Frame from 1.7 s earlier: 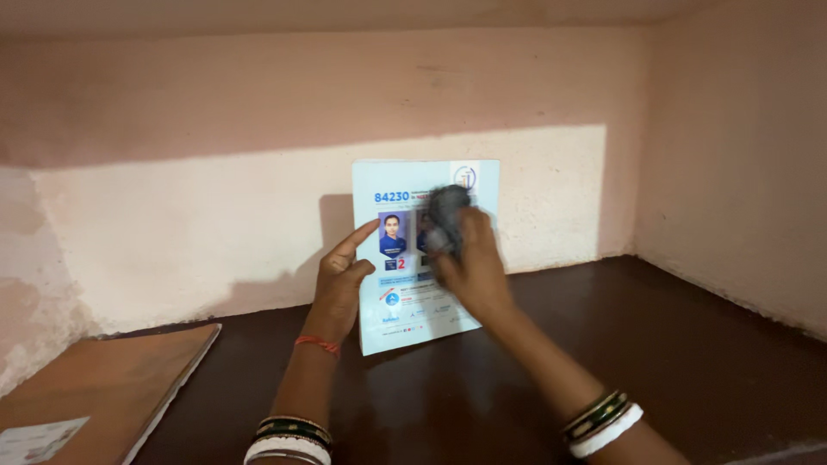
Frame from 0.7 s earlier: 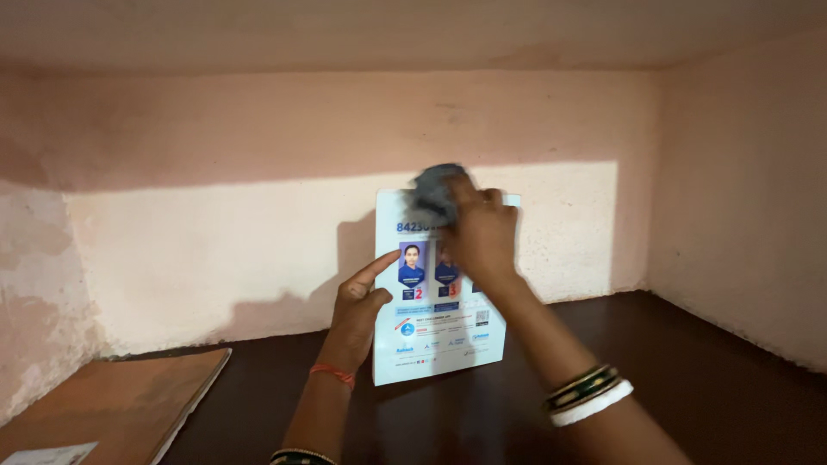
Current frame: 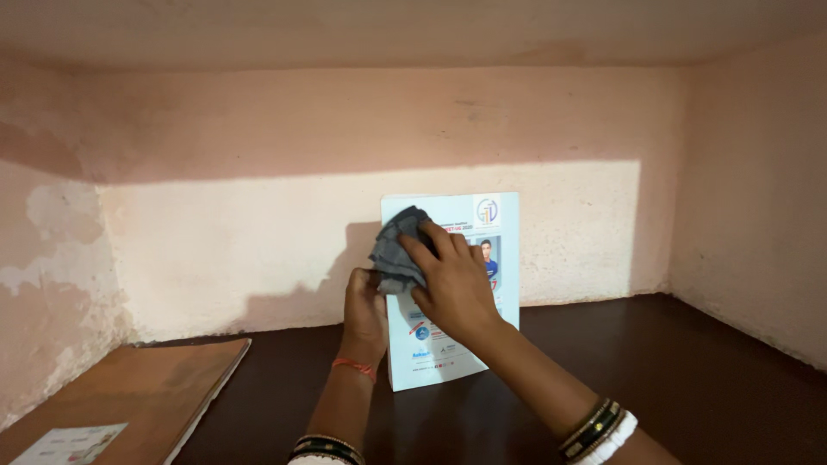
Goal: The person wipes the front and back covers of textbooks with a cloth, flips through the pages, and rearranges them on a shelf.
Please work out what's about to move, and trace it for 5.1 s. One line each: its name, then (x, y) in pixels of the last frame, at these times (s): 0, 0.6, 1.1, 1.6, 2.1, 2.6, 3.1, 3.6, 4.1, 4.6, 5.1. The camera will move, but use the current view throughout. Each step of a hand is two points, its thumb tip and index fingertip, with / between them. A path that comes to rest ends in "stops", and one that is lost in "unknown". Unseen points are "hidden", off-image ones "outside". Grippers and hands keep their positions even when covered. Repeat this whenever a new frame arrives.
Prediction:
dark grey checked cloth: (401, 248) (412, 349) (472, 370) (514, 242) (540, 310) (474, 174) (435, 214) (426, 344) (475, 354) (488, 351) (470, 369)
left hand: (361, 270)/(380, 261) (356, 266)/(401, 259) (356, 267)/(401, 259) (356, 268)/(400, 260) (368, 265)/(406, 258) (371, 263)/(409, 260) (367, 266)/(404, 260) (360, 262)/(403, 258) (360, 265)/(401, 263) (356, 268)/(395, 263) (361, 273)/(379, 273)
right hand: (419, 294)/(399, 241) (444, 362)/(411, 349) (489, 371)/(465, 369) (543, 275)/(513, 240) (538, 302)/(539, 301) (489, 200)/(485, 170) (461, 254)/(446, 205) (481, 364)/(432, 353) (517, 375)/(473, 354) (522, 375)/(485, 355) (511, 386)/(468, 371)

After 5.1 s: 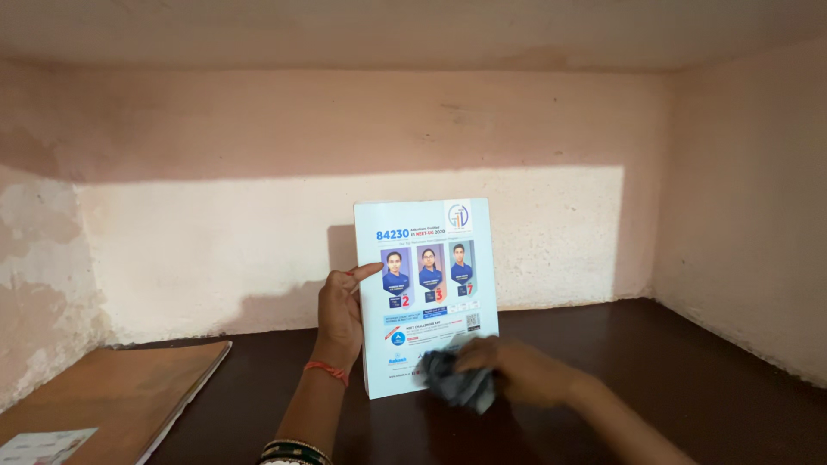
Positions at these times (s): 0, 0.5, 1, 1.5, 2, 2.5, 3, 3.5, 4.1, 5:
blue and white Chemistry textbook: (426, 296) (429, 293) (439, 264) (408, 290) (404, 288) (422, 289) (431, 316) (432, 298) stops
dark grey checked cloth: (456, 376) (608, 386) stops
left hand: (348, 275)/(367, 275) (354, 272)/(385, 263) (389, 263)/(385, 233) (410, 279)/(368, 232) (378, 272)/(376, 235) (366, 277)/(364, 234) (373, 289)/(373, 252) (393, 295)/(383, 269) (434, 286)/(409, 253) (436, 292)/(429, 288)
right hand: (498, 390)/(455, 376) (480, 286)/(503, 258) (481, 275)/(484, 264) (403, 346)/(400, 291) (448, 339)/(464, 327) (501, 306)/(491, 310) (486, 281)/(470, 283) (472, 313)/(466, 308) (435, 323)/(457, 265) (465, 280)/(453, 258)

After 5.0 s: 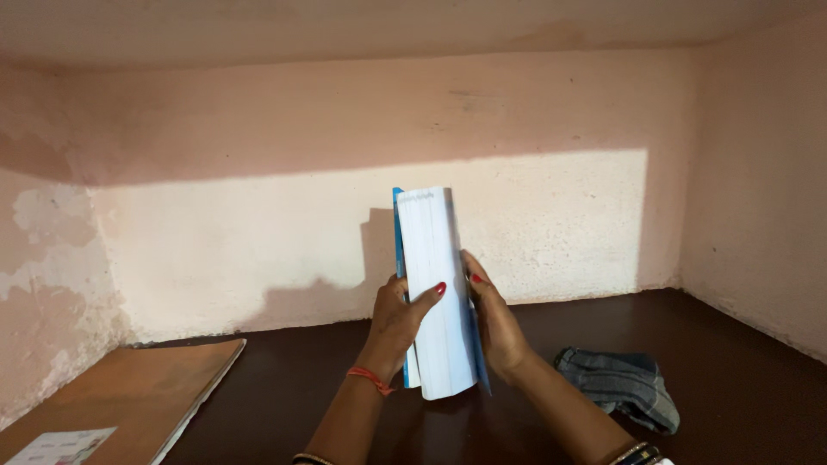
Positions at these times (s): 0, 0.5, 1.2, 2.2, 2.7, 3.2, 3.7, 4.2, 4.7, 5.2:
blue and white Chemistry textbook: (435, 292) (443, 289) (441, 293) (431, 299) (435, 301) (440, 299) (442, 297) (432, 300) (452, 271) (437, 290)
left hand: (444, 288)/(438, 284) (430, 279)/(440, 284) (423, 281)/(432, 298) (458, 289)/(444, 268) (433, 280)/(434, 280) (418, 279)/(429, 279) (418, 281)/(429, 284) (396, 253)/(405, 250) (401, 262)/(403, 261) (399, 314)/(394, 295)
right hand: (473, 276)/(462, 252) (489, 269)/(473, 252) (497, 269)/(474, 258) (445, 319)/(452, 256) (470, 288)/(456, 260) (481, 282)/(462, 256) (487, 278)/(467, 257) (452, 287)/(466, 243) (495, 259)/(494, 258) (479, 308)/(476, 302)

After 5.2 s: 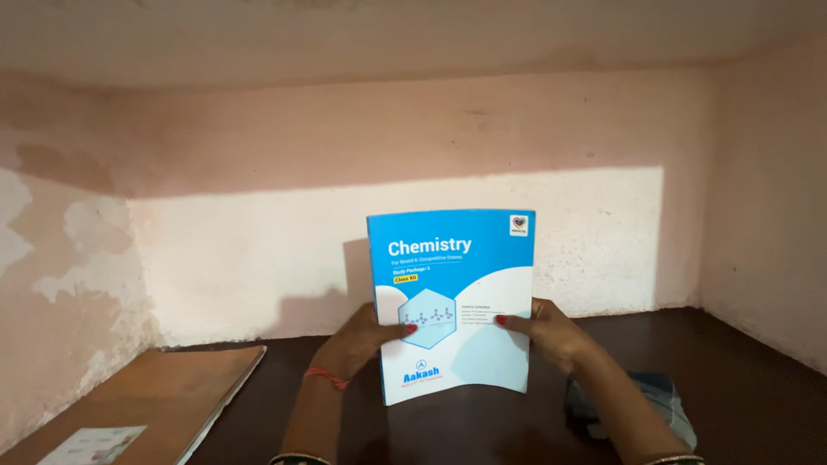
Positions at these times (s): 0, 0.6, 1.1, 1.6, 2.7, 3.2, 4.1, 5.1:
blue and white Chemistry textbook: (454, 301) (441, 299) (318, 331) (160, 420) (154, 412) stops
left hand: (416, 323)/(412, 305) (398, 341)/(403, 321) (259, 328)/(254, 315) (131, 379)/(127, 346) (175, 441)/(172, 413) outside outside outside
right hand: (495, 320)/(492, 314) (480, 327)/(484, 321) (359, 322)/(372, 312) (196, 396)/(248, 366) outside/(249, 411) outside outside outside

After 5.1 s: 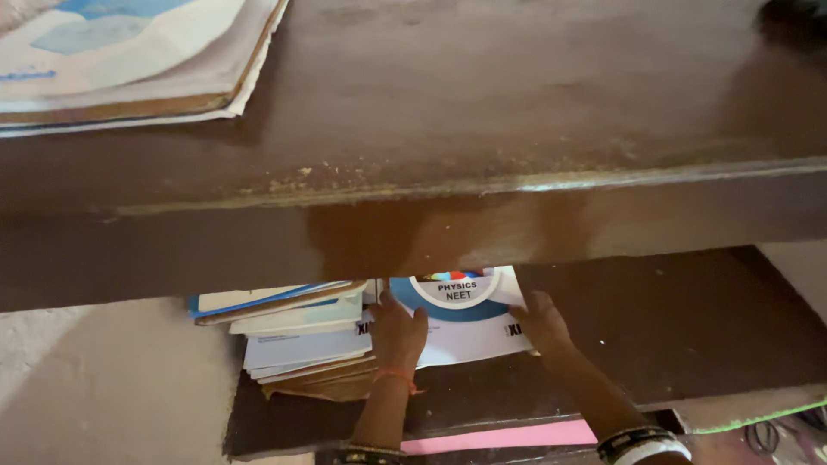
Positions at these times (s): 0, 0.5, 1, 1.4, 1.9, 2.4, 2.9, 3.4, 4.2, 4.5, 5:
dark grey checked cloth: (797, 22) (797, 22) (797, 22) (797, 22) (797, 22) (797, 22) (797, 22) (797, 22) outside (567, 34) (526, 21)
white Physics NEET textbook: (457, 300) (454, 320) (448, 366) (461, 440) outside outside (712, 213) (566, 176) (546, 119) stops
left hand: (421, 310)/(383, 291) (407, 326)/(398, 312) (396, 393)/(385, 351) outside/(384, 421) outside outside (483, 251)/(461, 156) (473, 138)/(427, 64) (464, 98)/(450, 84) (455, 96)/(451, 74) (461, 94)/(447, 76)
right hand: (511, 310)/(525, 299) (496, 340)/(484, 329) (516, 398)/(496, 361) outside/(519, 443) outside outside outside (713, 136)/(721, 91) outside/(629, 12) (492, 89)/(486, 69) (468, 70)/(456, 60)

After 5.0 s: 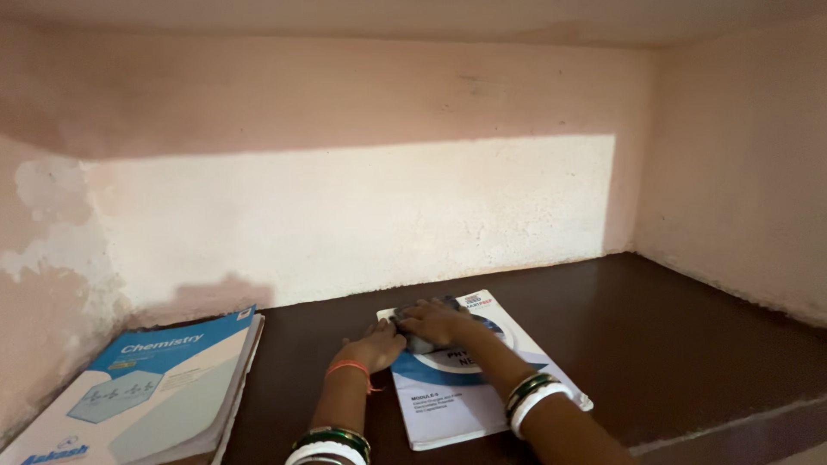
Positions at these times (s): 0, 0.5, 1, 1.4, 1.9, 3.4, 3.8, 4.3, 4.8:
dark grey checked cloth: (426, 325) (430, 323) (455, 313) (453, 315) (439, 361) (471, 332) (473, 316) (465, 303) (454, 293)
left hand: (406, 340)/(395, 324) (408, 301)/(389, 309) (401, 295)/(381, 298) (410, 303)/(394, 305) (416, 304)/(400, 310) (428, 330)/(402, 320) (417, 330)/(402, 309) (416, 324)/(395, 310) (400, 311)/(387, 308)
right hand: (407, 327)/(398, 317) (405, 331)/(399, 324) (422, 318)/(425, 308) (430, 334)/(418, 326) (416, 374)/(414, 338) (439, 340)/(449, 313) (442, 333)/(435, 320) (438, 315)/(431, 306) (420, 299)/(425, 285)

